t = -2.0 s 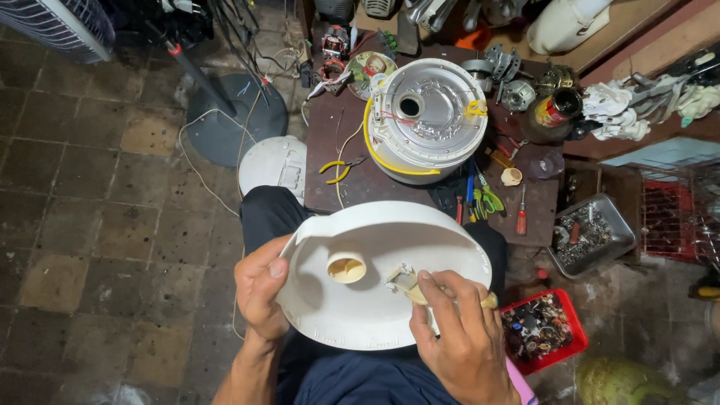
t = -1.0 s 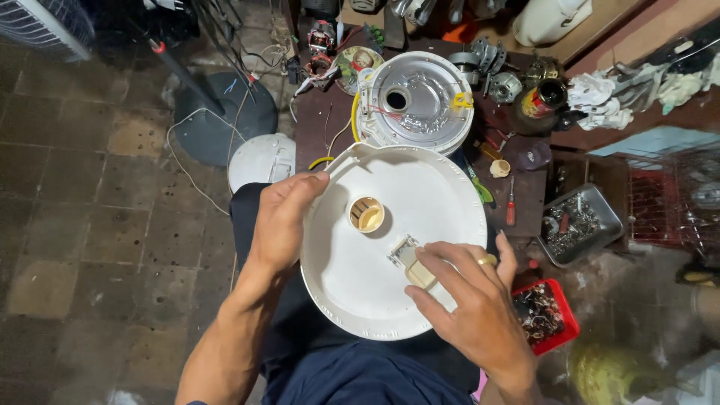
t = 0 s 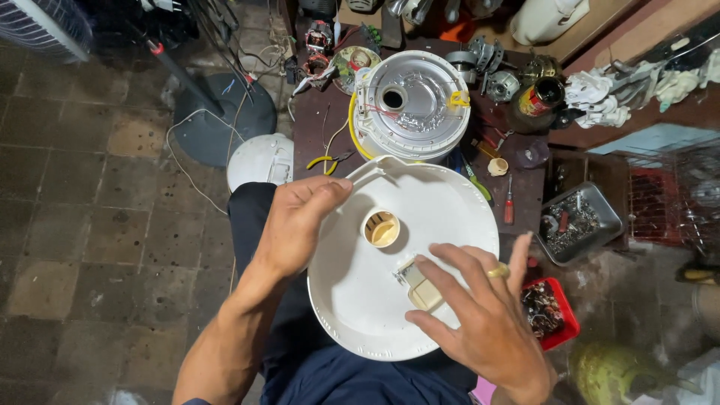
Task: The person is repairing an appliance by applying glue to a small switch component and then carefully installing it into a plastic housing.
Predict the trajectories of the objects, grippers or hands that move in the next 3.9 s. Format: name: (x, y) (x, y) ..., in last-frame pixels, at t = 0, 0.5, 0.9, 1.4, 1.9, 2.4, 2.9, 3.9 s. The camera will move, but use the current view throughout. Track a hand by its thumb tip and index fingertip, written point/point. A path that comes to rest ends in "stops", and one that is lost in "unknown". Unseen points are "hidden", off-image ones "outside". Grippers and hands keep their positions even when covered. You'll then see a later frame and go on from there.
white round plastic lid housing: (403, 260) (405, 267) (408, 266) (407, 247) (343, 249) (305, 251) (293, 247) (380, 254)
beige latch button with metal bracket: (421, 287) (422, 301) (424, 300) (422, 278) (363, 263) (349, 235) (389, 194) (389, 194)
thin blue-handled tool: (454, 172) (454, 172) (454, 172) (454, 172) (454, 172) (454, 172) (454, 172) (515, 248)
left hand: (345, 184)/(338, 215) (362, 184)/(332, 216) (370, 181)/(338, 213) (366, 162)/(329, 199) (298, 256)/(296, 224) (266, 262)/(260, 240) (245, 256)/(254, 241) (326, 246)/(334, 224)
right hand: (405, 316)/(417, 265) (407, 322)/(409, 277) (408, 325)/(411, 276) (453, 267)/(486, 223) (363, 281)/(395, 243) (345, 254)/(359, 236) (417, 200)/(412, 194) (515, 272)/(506, 244)

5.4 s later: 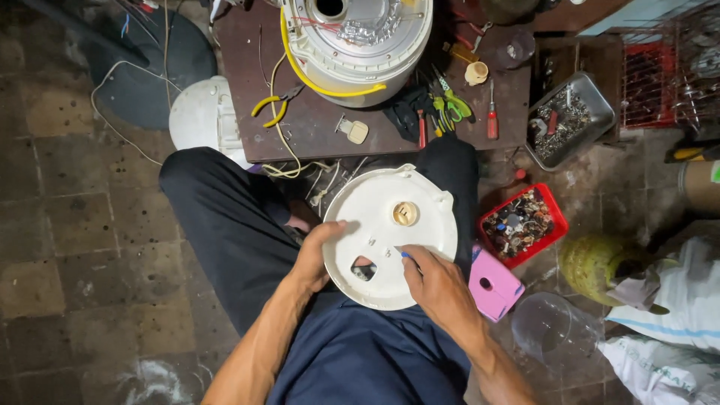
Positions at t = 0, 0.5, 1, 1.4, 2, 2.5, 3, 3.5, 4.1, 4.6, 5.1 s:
white round plastic lid housing: (389, 237) (399, 229) (394, 232) (392, 231) (388, 232) (386, 233) (386, 234) (391, 229) (394, 221) (384, 214) (370, 206)
thin blue-handled tool: (406, 256) (402, 255) (392, 261) (389, 256) hidden hidden hidden (403, 254) (415, 233) (411, 236) (384, 238)
left hand: (344, 226)/(359, 223) (352, 239)/(358, 218) (351, 236)/(354, 228) (349, 235)/(351, 229) (347, 235)/(347, 231) (347, 238)/(342, 236) (350, 235)/(350, 231) (348, 227)/(351, 216) (350, 238)/(355, 226) (329, 240)/(337, 224) (310, 248)/(327, 221)
right hand: (407, 263)/(402, 250) (402, 259)/(401, 242) (393, 264)/(391, 246) (391, 262)/(389, 246) (385, 262)/(383, 252) (382, 262)/(382, 253) (378, 261)/(380, 246) (396, 254)/(399, 240) (392, 233)/(405, 236) (383, 241)/(396, 224) (371, 229)/(375, 228)

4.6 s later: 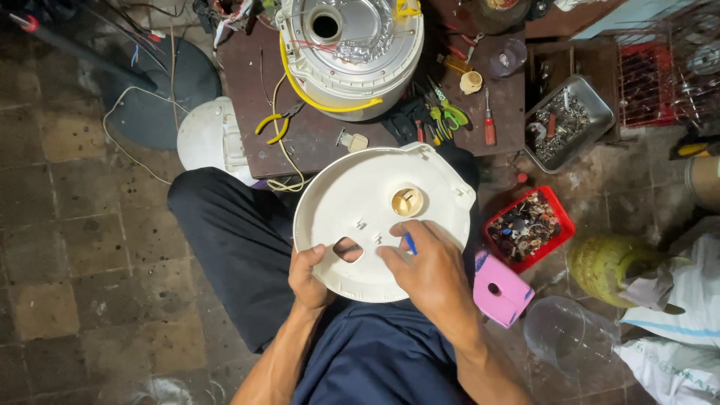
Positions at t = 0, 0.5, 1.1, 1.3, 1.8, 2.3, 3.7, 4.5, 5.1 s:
white round plastic lid housing: (382, 223) (370, 216) (336, 221) (342, 220) (356, 205) (392, 231) (384, 210) stops
thin blue-handled tool: (411, 243) (384, 247) (387, 307) (381, 301) (439, 256) (488, 219) (411, 261) (406, 266) (408, 245)
left hand: (329, 250)/(338, 235) (312, 259)/(328, 232) (303, 244)/(325, 215) (304, 243)/(325, 216) (305, 247)/(315, 212) (298, 248)/(318, 203) (387, 250)/(363, 217) (381, 269)/(364, 232) (382, 261)/(363, 221)
right hand: (383, 250)/(395, 233) (370, 238)/(374, 237) (372, 304)/(373, 305) (366, 305)/(368, 292) (380, 266)/(379, 230) (462, 203)/(465, 193) (397, 223)/(394, 228) (394, 231)/(391, 236) (403, 239)/(402, 229)

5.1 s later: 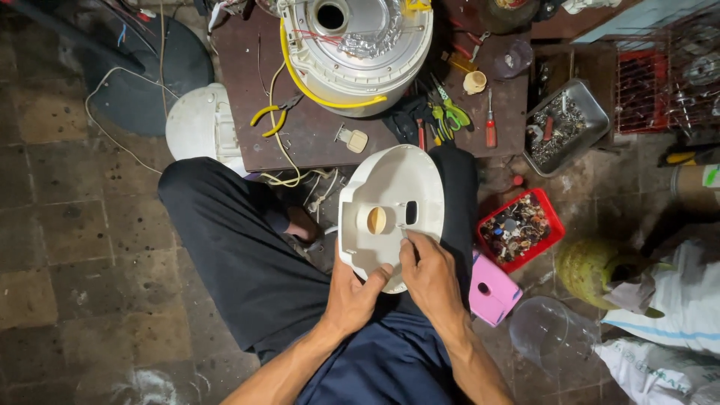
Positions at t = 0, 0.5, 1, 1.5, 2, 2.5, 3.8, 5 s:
right hand: (406, 244)/(404, 233) (404, 243)/(402, 229) (404, 245)/(405, 228) (400, 242)/(400, 229) (399, 241)/(400, 248) (403, 238)/(401, 227) stops

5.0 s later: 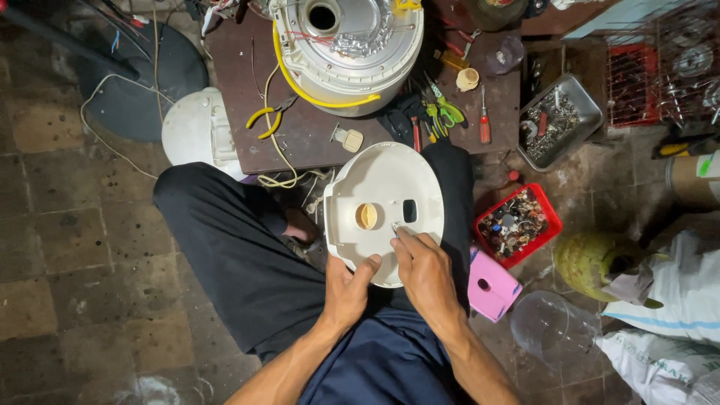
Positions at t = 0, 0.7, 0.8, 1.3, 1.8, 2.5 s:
left hand: (381, 258)/(362, 227) (388, 263)/(369, 228) (386, 266)/(367, 232) (387, 260)/(367, 225) (377, 266)/(370, 240) (375, 265)/(362, 232)
right hand: (392, 241)/(396, 227) (389, 240)/(390, 228) (390, 239)/(393, 229) (393, 238)/(394, 228) (395, 245)/(393, 234) (408, 244)/(402, 231)

